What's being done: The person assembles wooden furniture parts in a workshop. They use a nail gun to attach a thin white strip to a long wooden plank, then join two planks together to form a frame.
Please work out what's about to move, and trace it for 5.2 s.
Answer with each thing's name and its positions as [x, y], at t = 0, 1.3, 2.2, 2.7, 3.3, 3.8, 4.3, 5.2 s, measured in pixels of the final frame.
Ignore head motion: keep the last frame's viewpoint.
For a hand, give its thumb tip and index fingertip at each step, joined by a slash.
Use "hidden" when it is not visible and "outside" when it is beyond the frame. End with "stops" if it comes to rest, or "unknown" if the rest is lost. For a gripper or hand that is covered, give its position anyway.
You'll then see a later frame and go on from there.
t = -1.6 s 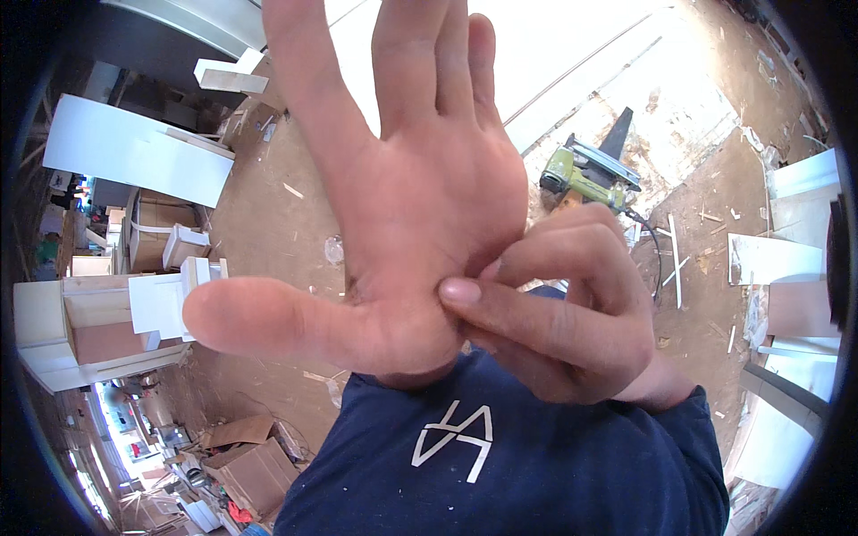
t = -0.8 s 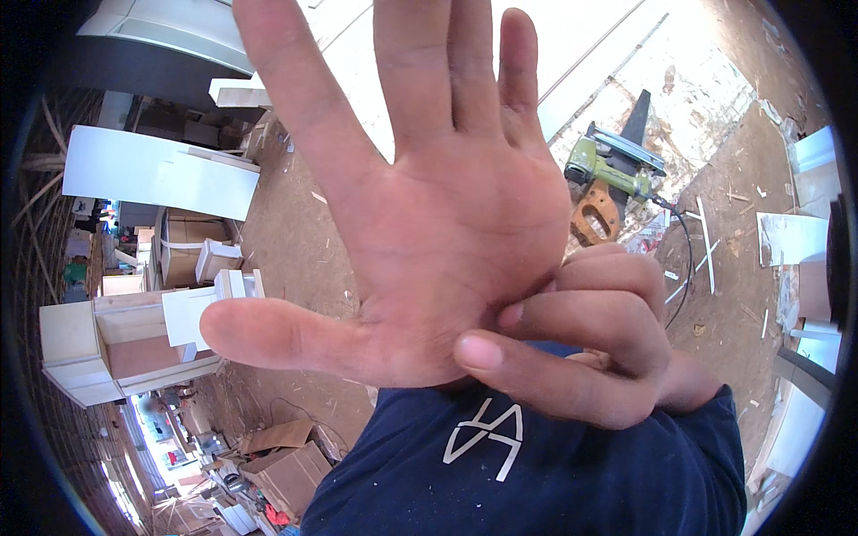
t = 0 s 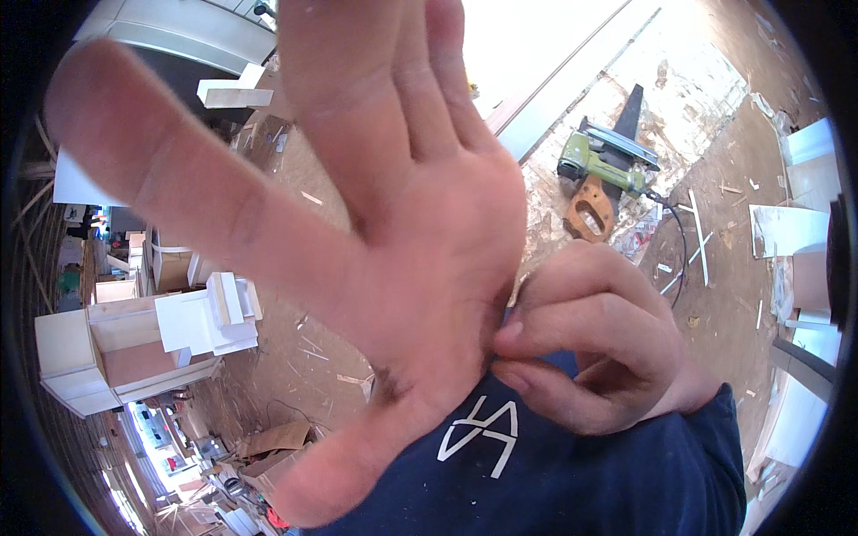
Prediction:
green pneumatic nail gun: [603, 158] [603, 158] [603, 158] [603, 158] [640, 119] [724, 40] [594, 41] [577, 55]
L-shaped wood and white plank frame: [563, 83] [563, 83] [563, 83] [511, 130] [536, 106] [541, 106] [530, 118] [529, 121]
left hand: [180, 335]/[322, 55] [188, 437]/[294, 105] [172, 339]/[227, 102] [478, 157]/[453, 140] [502, 172]/[484, 127] [527, 145]/[498, 124] [538, 145]/[509, 124] [536, 139]/[506, 123]
right hand: [500, 366]/[504, 338] [492, 397]/[509, 354] [541, 276]/[530, 305] [604, 224]/[604, 206] [585, 177]/[592, 154] [636, 123]/[634, 127] [608, 82]/[615, 94] [600, 81]/[613, 94]

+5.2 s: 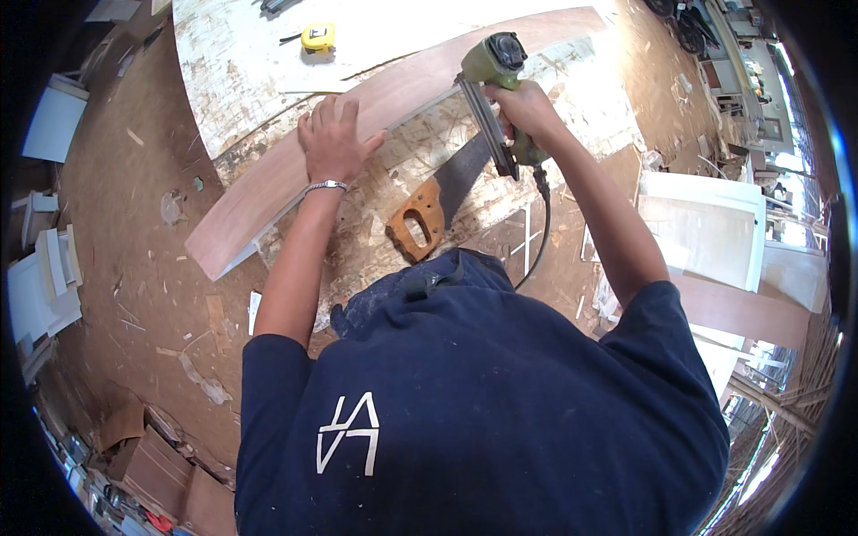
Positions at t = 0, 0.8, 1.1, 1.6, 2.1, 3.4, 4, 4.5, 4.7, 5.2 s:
green pneumatic nail gun: [499, 96] [443, 125] [440, 126] [397, 147] [414, 165] [600, 95] [580, 76] [578, 78] [570, 83] [557, 81]
L-shaped wood and white plank frame: [382, 105] [357, 124] [356, 125] [345, 128] [365, 115] [463, 62] [468, 72] [477, 68] [468, 75] [461, 79]
left hand: [382, 131]/[354, 104] [319, 76]/[334, 86] [319, 74]/[335, 85] [320, 76]/[336, 84] [319, 78]/[332, 89] [482, 82]/[487, 47] [491, 87]/[495, 51] [496, 69]/[491, 40] [481, 43]/[468, 32] [468, 31]/[465, 36]
right hand: [487, 92]/[495, 108] [436, 131]/[442, 136] [430, 129]/[444, 140] [394, 154]/[408, 154] [403, 179]/[418, 175] [578, 102]/[576, 111] [562, 81]/[565, 99] [561, 83]/[563, 97] [550, 102]/[549, 105] [538, 104]/[540, 108]

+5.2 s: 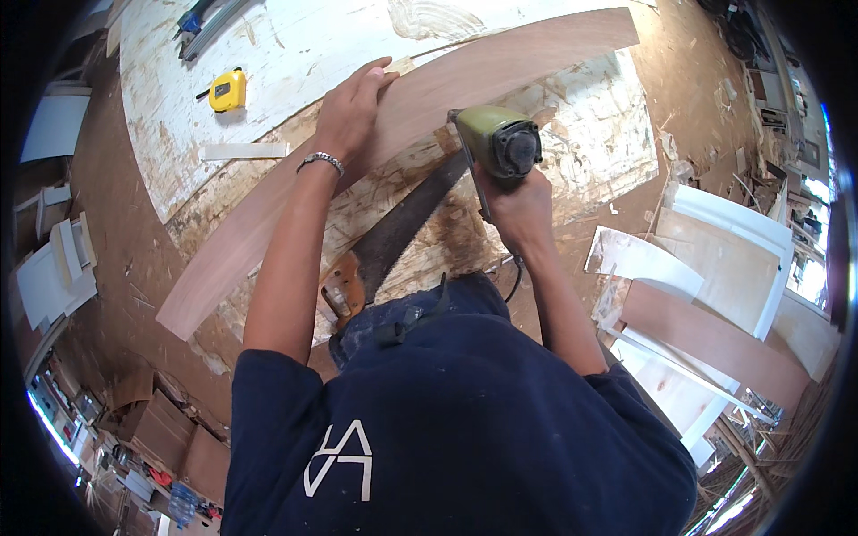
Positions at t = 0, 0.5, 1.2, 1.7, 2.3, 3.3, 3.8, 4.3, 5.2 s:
green pneumatic nail gun: [497, 147] [500, 147] [452, 177] [457, 188] [574, 241] [565, 265] [557, 268] [566, 259] [569, 263]
L-shaped wood and white plank frame: [389, 123] [387, 124] [380, 128] [398, 106] [400, 120] [436, 104] [473, 105] [455, 98] [488, 109]
left hand: [375, 69]/[388, 64] [373, 67]/[387, 66] [368, 62]/[389, 66] [406, 91]/[384, 62] [360, 179]/[359, 112] [522, 74]/[481, 22] [538, 79]/[517, 68] [520, 60]/[503, 53] [584, 68]/[569, 59]
right hand: [479, 169]/[489, 168] [482, 168]/[490, 166] [444, 204]/[454, 199] [453, 220]/[464, 197] [558, 255]/[561, 250] [556, 282]/[560, 275] [550, 284]/[553, 281] [558, 278]/[559, 271] [562, 278]/[566, 270]

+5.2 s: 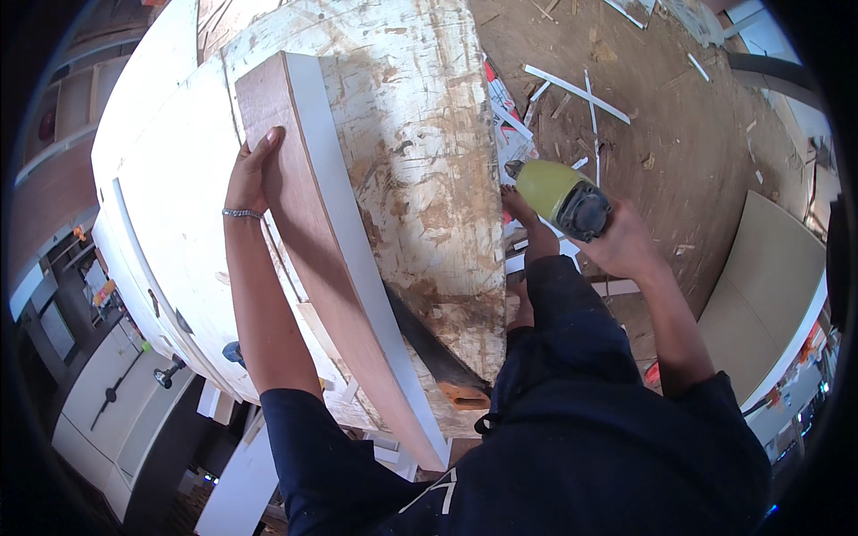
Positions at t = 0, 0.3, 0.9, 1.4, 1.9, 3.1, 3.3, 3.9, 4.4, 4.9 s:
green pneumatic nail gun: [562, 198] [565, 192] [564, 135] [422, 9] [326, 10] [332, 29] [323, 35] [306, 55] [305, 77] [307, 89]
L-shaped wood and white plank frame: [335, 261] [333, 254] [329, 246] [329, 249] [332, 258] [338, 262] [339, 272] [327, 277] [326, 290] [325, 312]
left hand: [274, 128]/[277, 125] [274, 127]/[282, 127] [270, 132]/[276, 128] [278, 131]/[284, 128] [284, 125]/[289, 119] [285, 125]/[290, 121] [294, 134]/[264, 127] [346, 198]/[314, 171] [334, 206]/[301, 184] [302, 234]/[261, 218]
right hand: [571, 233]/[573, 203] [572, 225]/[575, 199] [567, 173]/[577, 145] outside/[462, 11] [276, 14]/[344, 5] [264, 48]/[329, 23] [286, 38]/[332, 28] [296, 83]/[359, 54] [302, 108]/[354, 74] [307, 123]/[354, 85]

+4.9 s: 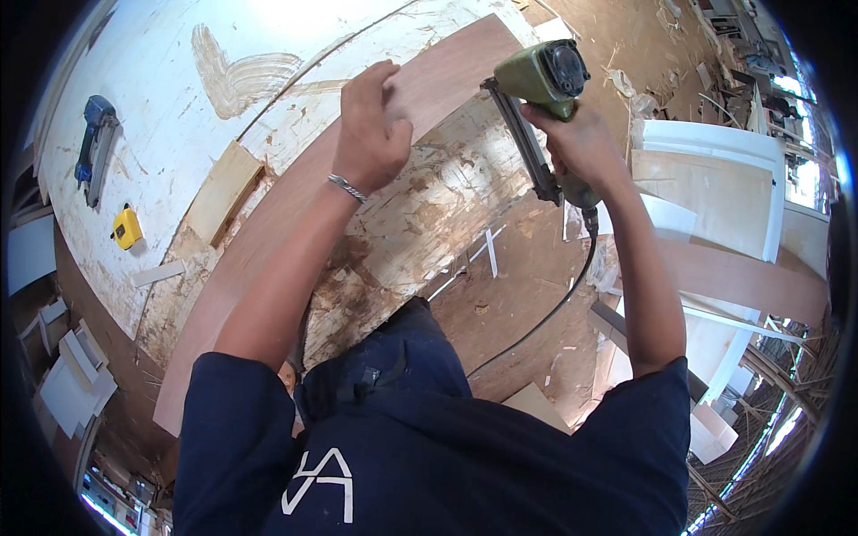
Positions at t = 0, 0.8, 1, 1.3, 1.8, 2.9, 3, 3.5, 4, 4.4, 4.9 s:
green pneumatic nail gun: [542, 105] [509, 164] [504, 163] [499, 171] [438, 226] [434, 217] [435, 214] [478, 242] [450, 194] [444, 199] [436, 247]
L-shaped wood and white plank frame: [306, 181] [314, 211] [311, 210] [312, 213] [309, 226] [307, 226] [308, 227] [265, 256] [209, 340] [206, 314] [209, 314]
left hand: [394, 119]/[394, 70] [354, 167]/[323, 149] [354, 165]/[324, 149] [356, 165]/[327, 150] [329, 153]/[326, 155] [327, 152]/[329, 148] [326, 152]/[329, 149] [329, 168]/[316, 139] [220, 382]/[228, 382] [189, 430]/[190, 429] [157, 381]/[163, 364]
right hand: [525, 112]/[541, 131] [494, 172]/[511, 196] [490, 174]/[508, 192] [484, 185]/[498, 184] [437, 251]/[447, 231] [430, 240]/[444, 228] [434, 237]/[449, 223] [469, 252]/[488, 233] [469, 207]/[459, 166] [469, 218]/[472, 181] [289, 381]/[288, 365]

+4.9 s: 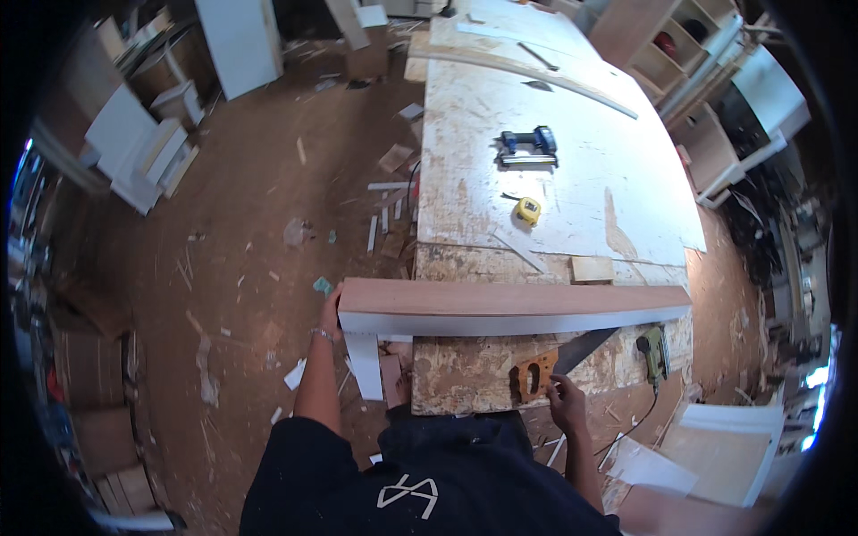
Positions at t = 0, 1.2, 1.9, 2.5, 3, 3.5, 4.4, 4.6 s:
L-shaped wood and white plank frame: [503, 308] [416, 256] [435, 277] [460, 291] [427, 277] [483, 298] [470, 223] [501, 200]
left hand: [341, 281]/[358, 283] [316, 227]/[327, 232] [340, 245]/[335, 253] [351, 281]/[351, 291] [340, 254]/[347, 282] [391, 304]/[390, 324] [407, 236]/[405, 255] [438, 199]/[445, 211]
right hand: [548, 387]/[552, 378] [379, 494]/[381, 487] [353, 423]/[363, 423] [322, 409]/[326, 410] [332, 420]/[338, 403] [317, 258]/[384, 278] [397, 350]/[433, 370] [437, 336]/[462, 346]

